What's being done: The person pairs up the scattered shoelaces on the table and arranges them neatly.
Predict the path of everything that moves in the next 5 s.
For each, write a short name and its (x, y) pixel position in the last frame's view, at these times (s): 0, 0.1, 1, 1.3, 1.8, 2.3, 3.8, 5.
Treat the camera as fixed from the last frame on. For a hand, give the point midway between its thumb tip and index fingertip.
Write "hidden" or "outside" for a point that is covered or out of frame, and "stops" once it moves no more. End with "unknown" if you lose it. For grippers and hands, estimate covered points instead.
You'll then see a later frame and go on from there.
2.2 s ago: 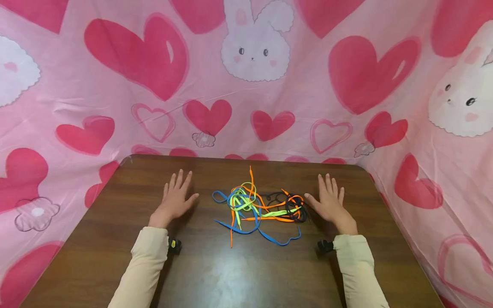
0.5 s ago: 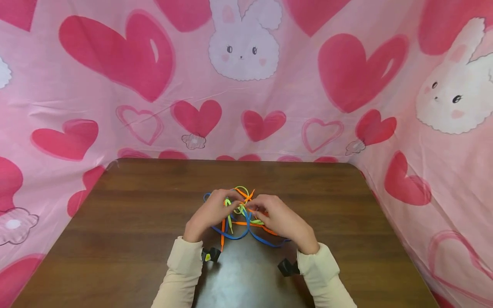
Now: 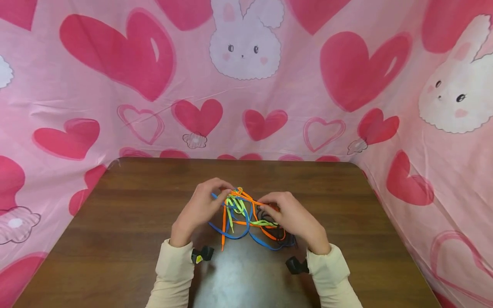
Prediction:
orange shoelace: (251, 200) (250, 198) (258, 192) (258, 190) (255, 186) (251, 184) (251, 195) (247, 187)
left hand: (231, 193) (229, 192) (211, 184) (203, 181) (195, 178) (184, 173) (164, 182) (164, 182)
right hand: (257, 210) (260, 209) (275, 202) (283, 198) (291, 195) (298, 194) (327, 201) (331, 192)

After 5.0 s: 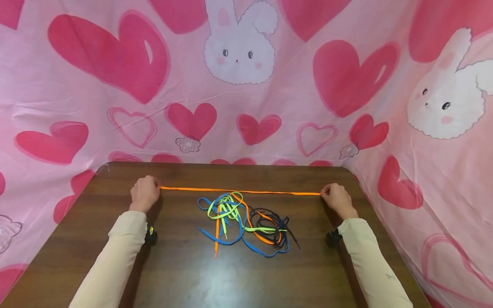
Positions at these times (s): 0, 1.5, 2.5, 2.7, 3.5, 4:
orange shoelace: (241, 192) (242, 181) (241, 178) stops
left hand: (156, 187) (159, 180) (160, 176) (159, 176) (160, 174) (200, 177)
right hand: (324, 195) (321, 184) (319, 179) (319, 179) (321, 176) (280, 182)

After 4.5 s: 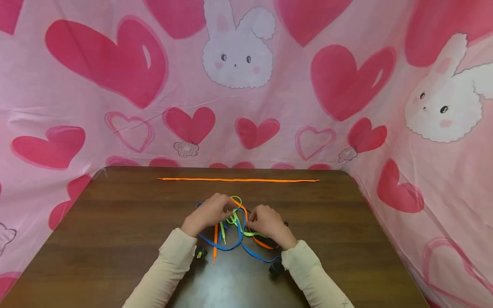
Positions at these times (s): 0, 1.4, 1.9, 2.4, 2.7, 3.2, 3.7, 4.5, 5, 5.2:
orange shoelace: (246, 212) (247, 214) (252, 207) (254, 201) (253, 200) (252, 194) (251, 190) (242, 190) (240, 191) (240, 197)
left hand: (234, 213) (236, 215) (232, 211) (222, 207) (216, 204) (202, 195) (188, 190) (151, 184) (139, 187) (136, 191)
right hand: (247, 227) (256, 221) (270, 212) (284, 204) (290, 202) (303, 196) (312, 193) (327, 195) (339, 196) (342, 198)

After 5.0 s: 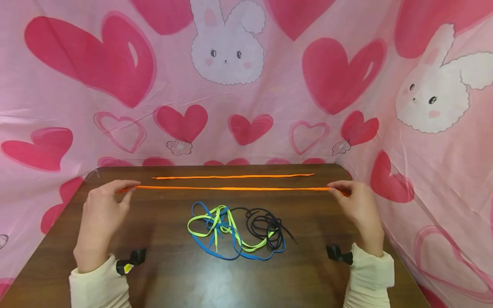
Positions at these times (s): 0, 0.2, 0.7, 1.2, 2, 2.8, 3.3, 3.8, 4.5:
orange shoelace: (234, 188) (234, 194) (232, 197) (233, 195) (235, 189) (236, 181) (236, 179) stops
left hand: (131, 188) (129, 192) (129, 193) (137, 194) (150, 192) (153, 185) stops
right hand: (332, 189) (336, 192) (332, 198) (327, 195) (319, 190) (316, 183) (316, 181) stops

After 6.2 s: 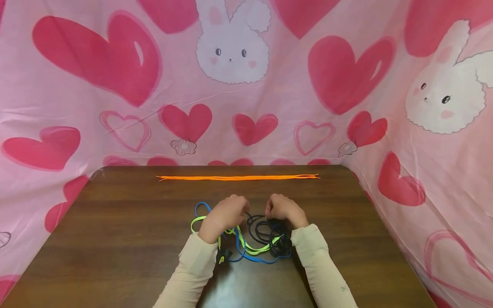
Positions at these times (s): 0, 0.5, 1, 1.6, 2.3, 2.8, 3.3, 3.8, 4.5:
black shoelace: (262, 219) (258, 217) (261, 210) (259, 201) (257, 190) (256, 185) (242, 184) (214, 189) (207, 193)
left hand: (246, 216) (251, 222) (260, 215) (242, 201) (215, 183) (197, 176) (156, 172) (96, 182) (62, 193)
right hand: (268, 218) (266, 219) (262, 213) (272, 213) (296, 207) (311, 200) (315, 200) (318, 200) (336, 198)

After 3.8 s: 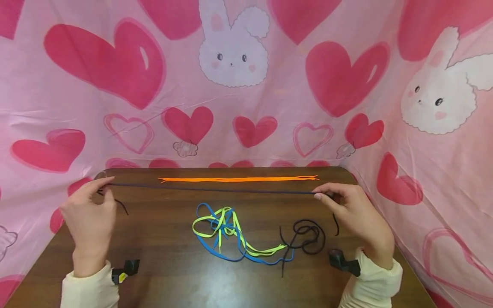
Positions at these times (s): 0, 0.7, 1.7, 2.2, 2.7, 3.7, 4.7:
black shoelace: (216, 189) (208, 194) (226, 202) (234, 207) (235, 203) (234, 202) (230, 193)
left hand: (102, 181) (69, 191) (98, 202) (113, 209) (114, 205) unknown
right hand: (317, 197) (334, 196) (350, 202) (356, 204) (359, 205) (355, 199) (353, 191)

